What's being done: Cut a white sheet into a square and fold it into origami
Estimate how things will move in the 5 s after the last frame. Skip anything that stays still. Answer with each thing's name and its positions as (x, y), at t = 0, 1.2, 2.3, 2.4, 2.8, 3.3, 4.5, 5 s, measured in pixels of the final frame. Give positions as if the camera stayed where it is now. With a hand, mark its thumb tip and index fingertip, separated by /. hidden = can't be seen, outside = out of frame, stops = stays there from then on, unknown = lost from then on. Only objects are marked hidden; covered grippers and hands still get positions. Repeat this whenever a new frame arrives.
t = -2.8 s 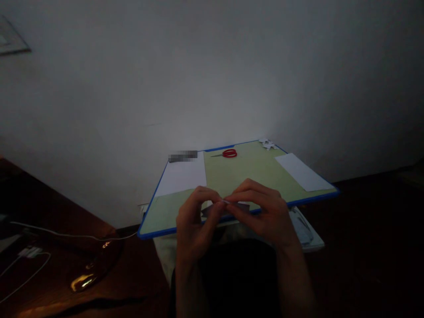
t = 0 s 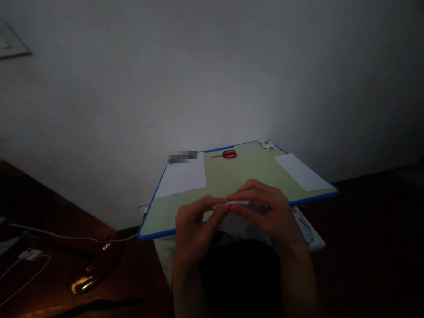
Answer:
folded white paper: (233, 217) (228, 216) (231, 201) (232, 201) (233, 202) (235, 205) (237, 209) (237, 214)
left hand: (229, 206)/(232, 205) (221, 201)/(223, 195) (216, 193)/(218, 184) (216, 194)/(218, 186) (216, 194)/(218, 194) (219, 198)/(221, 197) (229, 200)/(229, 197) (225, 201)/(227, 205)
right hand: (231, 207)/(226, 201) (239, 207)/(235, 198) (240, 193)/(241, 185) (240, 194)/(242, 187) (243, 198)/(245, 193) (246, 200)/(249, 197) (245, 199)/(243, 193) (242, 201)/(244, 199)

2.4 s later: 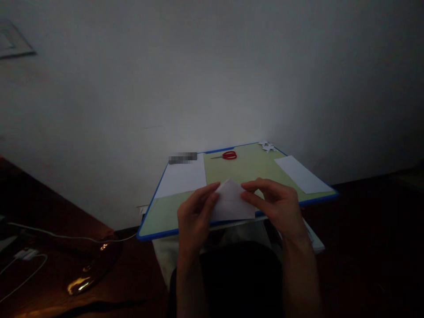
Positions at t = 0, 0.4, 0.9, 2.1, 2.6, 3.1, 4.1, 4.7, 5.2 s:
folded white paper: (232, 202) (234, 203) (236, 206) (238, 210) (237, 215) (242, 229) (233, 209) (241, 219) (240, 224)
left hand: (217, 195)/(218, 187) (216, 194)/(218, 195) (219, 199)/(222, 198) (229, 201)/(229, 198) (225, 202)/(227, 206) (232, 203)/(231, 210) (223, 196)/(221, 192) (233, 205)/(238, 199) (233, 200)/(230, 205)
right hand: (240, 195)/(242, 188) (243, 199)/(246, 194) (246, 201)/(250, 198) (245, 200)/(244, 194) (242, 202)/(244, 200) (234, 204)/(238, 210) (242, 194)/(239, 189) (242, 195)/(240, 195) (238, 200)/(234, 202)

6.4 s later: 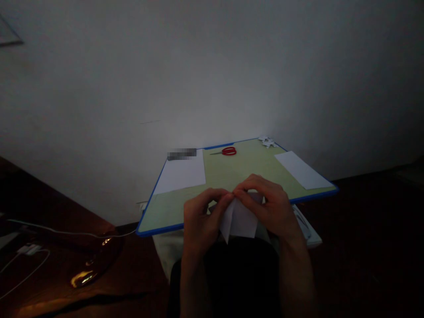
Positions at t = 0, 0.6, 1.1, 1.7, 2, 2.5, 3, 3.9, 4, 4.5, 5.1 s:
folded white paper: (238, 218) (234, 217) (235, 218) (233, 199) (234, 205) (236, 208) (236, 215) (237, 214) (237, 215) (237, 215) (234, 226)
left hand: (230, 196)/(231, 200) (228, 203)/(229, 206) (229, 205)/(229, 210) (224, 196)/(221, 196) (228, 198)/(231, 196) (231, 199)/(231, 201) (235, 205)/(233, 212) (225, 198)/(230, 198) (225, 198)/(229, 202) (229, 200)/(225, 208) (228, 202)/(223, 208)
right hand: (235, 193)/(236, 198) (232, 200)/(235, 200) (240, 196)/(233, 201) (245, 186)/(245, 186) (237, 195)/(237, 189) (236, 192)/(239, 196) (235, 190)/(236, 199) (238, 188)/(240, 197) (237, 189)/(239, 198) (237, 186)/(246, 204) (227, 193)/(237, 209)

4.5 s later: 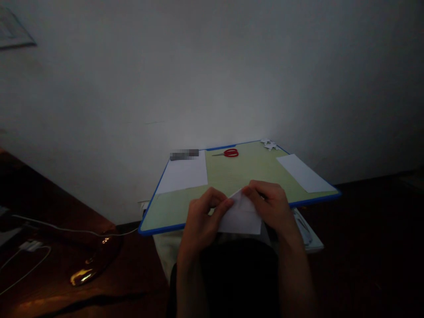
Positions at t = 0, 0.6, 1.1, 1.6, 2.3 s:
folded white paper: (240, 216) (236, 226) (233, 218) (226, 209) (231, 203)
left hand: (232, 200)/(227, 208) (231, 202)/(226, 208) (225, 194)/(222, 206) (209, 187)/(205, 200) (221, 192)/(211, 195)
right hand: (240, 186)/(249, 205) (230, 194)/(239, 209) (229, 199)/(229, 206) (234, 210)/(237, 211) (243, 202)/(243, 195)

